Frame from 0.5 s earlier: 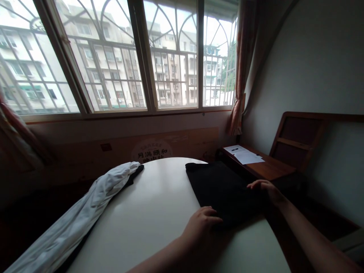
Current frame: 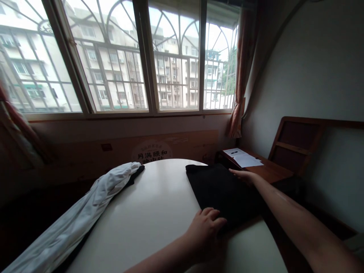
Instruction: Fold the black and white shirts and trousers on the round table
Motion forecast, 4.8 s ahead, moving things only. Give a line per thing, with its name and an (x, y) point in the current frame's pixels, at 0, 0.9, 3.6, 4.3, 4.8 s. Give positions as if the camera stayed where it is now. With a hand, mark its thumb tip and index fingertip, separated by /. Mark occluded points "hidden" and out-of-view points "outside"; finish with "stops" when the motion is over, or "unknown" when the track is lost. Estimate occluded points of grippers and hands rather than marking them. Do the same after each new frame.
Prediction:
white T-shirt: (77, 216) (77, 216) outside outside outside
left hand: (225, 245)/(228, 223) (231, 237)/(227, 215) outside (141, 250)/(146, 236) outside/(168, 236)
right hand: (229, 169)/(231, 179) (226, 167)/(229, 161) (195, 213)/(192, 195) outside (164, 245)/(157, 223)

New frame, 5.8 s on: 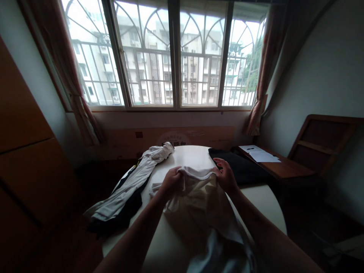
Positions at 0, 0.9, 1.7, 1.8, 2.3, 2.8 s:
white T-shirt: (205, 209) (209, 209) (211, 213) (211, 213) (208, 209) (207, 196)
left hand: (187, 170)/(183, 177) (171, 177)/(175, 172) (170, 172)/(174, 171) (170, 172)/(174, 170) (172, 168)/(172, 171) (169, 148)/(170, 146)
right hand: (213, 166)/(214, 160) (229, 160)/(226, 158) (202, 185)/(199, 169) (203, 183)/(200, 170) (219, 166)/(216, 169) (228, 139)/(229, 144)

